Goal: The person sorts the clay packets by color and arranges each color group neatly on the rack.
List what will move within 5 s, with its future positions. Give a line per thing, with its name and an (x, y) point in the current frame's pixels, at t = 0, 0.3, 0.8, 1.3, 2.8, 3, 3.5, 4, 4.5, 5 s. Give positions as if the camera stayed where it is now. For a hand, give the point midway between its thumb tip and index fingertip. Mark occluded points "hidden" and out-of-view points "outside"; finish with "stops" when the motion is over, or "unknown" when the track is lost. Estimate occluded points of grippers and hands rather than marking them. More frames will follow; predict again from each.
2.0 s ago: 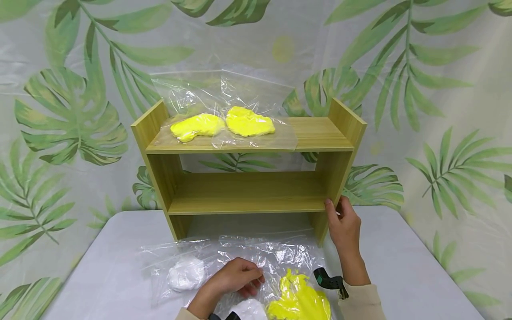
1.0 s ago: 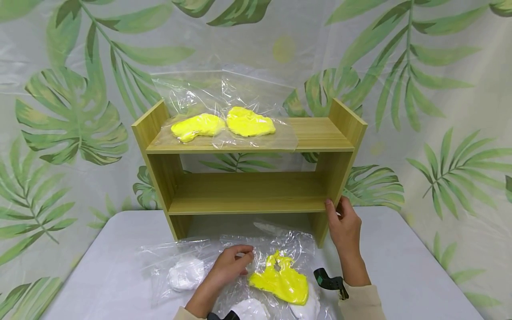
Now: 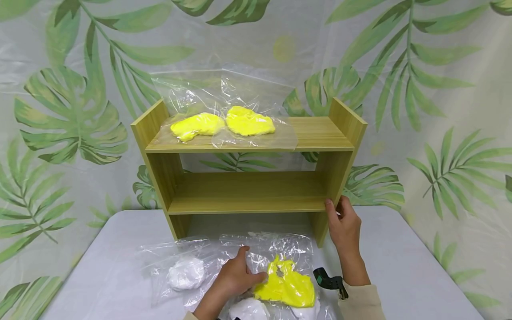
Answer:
bag of ragged yellow clay: (286, 284) (287, 285) (288, 285) (282, 282) (278, 281) (279, 282) (278, 282) (278, 277) (280, 272) (286, 272)
left hand: (261, 259) (262, 268) (263, 277) (259, 274) (266, 269) (266, 270) (267, 268) (265, 260) (266, 254) (273, 254)

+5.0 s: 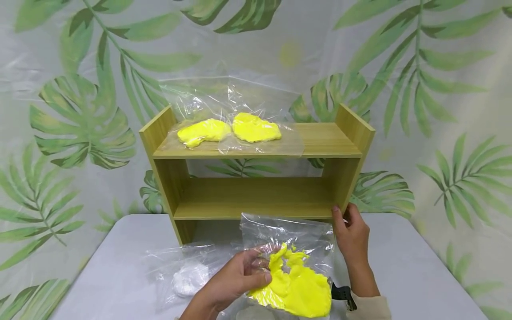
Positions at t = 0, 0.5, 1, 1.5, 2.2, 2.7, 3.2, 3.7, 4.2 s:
bag of ragged yellow clay: (292, 281) (293, 274) (297, 257) (310, 219) (316, 132) (326, 116) (334, 105) (313, 126) (314, 135)
left hand: (279, 261) (277, 252) (279, 228) (285, 190) (291, 109) (310, 89) (319, 81) (298, 113) (296, 129)
right hand: (339, 204) (338, 205) (338, 207) (341, 216) (339, 204) stops

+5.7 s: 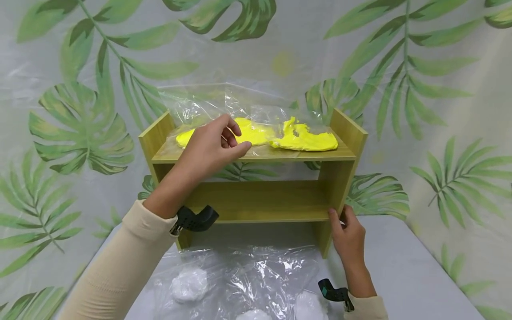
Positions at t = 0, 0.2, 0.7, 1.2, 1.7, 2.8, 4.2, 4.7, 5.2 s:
left hand: (247, 143) (238, 154) (215, 194) (187, 230) (173, 258) (162, 276) (171, 279) (174, 276) (179, 276)

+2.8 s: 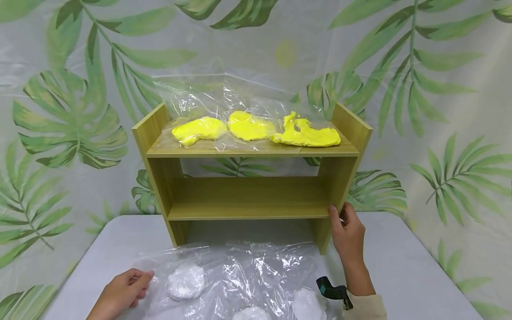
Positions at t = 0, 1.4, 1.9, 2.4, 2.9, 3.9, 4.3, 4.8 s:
bag of white clay: (186, 280) (186, 280) (182, 281) (184, 282) (183, 281) (181, 276) (171, 267) (164, 264)
left hand: (157, 274) (167, 278) (169, 274) (174, 274) (173, 271) (172, 269) (161, 261) (151, 257)

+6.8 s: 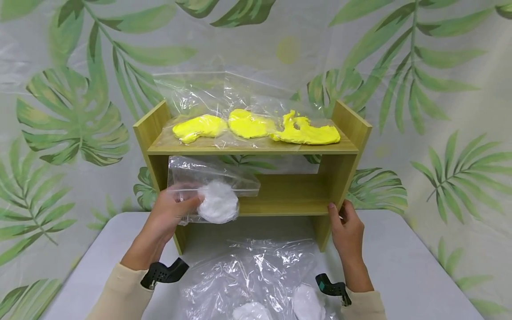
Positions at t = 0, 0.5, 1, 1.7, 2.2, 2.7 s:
left hand: (205, 192) (209, 185) (207, 181) (202, 164) (204, 154) (210, 176)

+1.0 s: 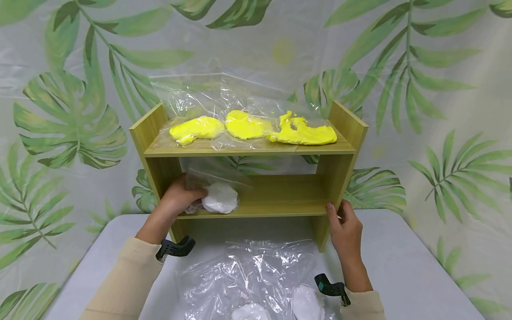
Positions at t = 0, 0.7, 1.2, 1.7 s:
left hand: (205, 182) (200, 165) (201, 155) (208, 177)

